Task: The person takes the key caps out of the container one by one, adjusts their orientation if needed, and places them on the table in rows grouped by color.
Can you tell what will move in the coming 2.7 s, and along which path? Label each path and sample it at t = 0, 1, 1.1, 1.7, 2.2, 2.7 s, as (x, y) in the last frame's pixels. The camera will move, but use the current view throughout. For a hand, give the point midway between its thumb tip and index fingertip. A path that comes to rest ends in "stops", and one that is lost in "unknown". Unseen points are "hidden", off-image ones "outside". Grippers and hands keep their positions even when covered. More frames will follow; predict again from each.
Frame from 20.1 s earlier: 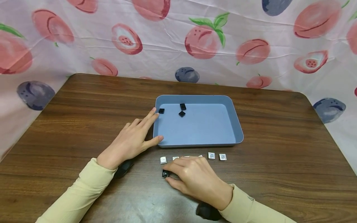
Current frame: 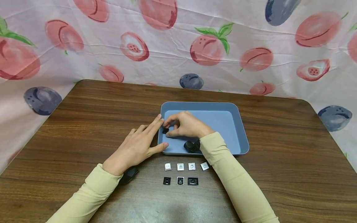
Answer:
black square keycap: (166, 131) (188, 117) (194, 114) (214, 145) (207, 180) (205, 184)
right hand: (159, 131) (182, 118) (187, 116) (208, 147) (201, 180) (199, 184)

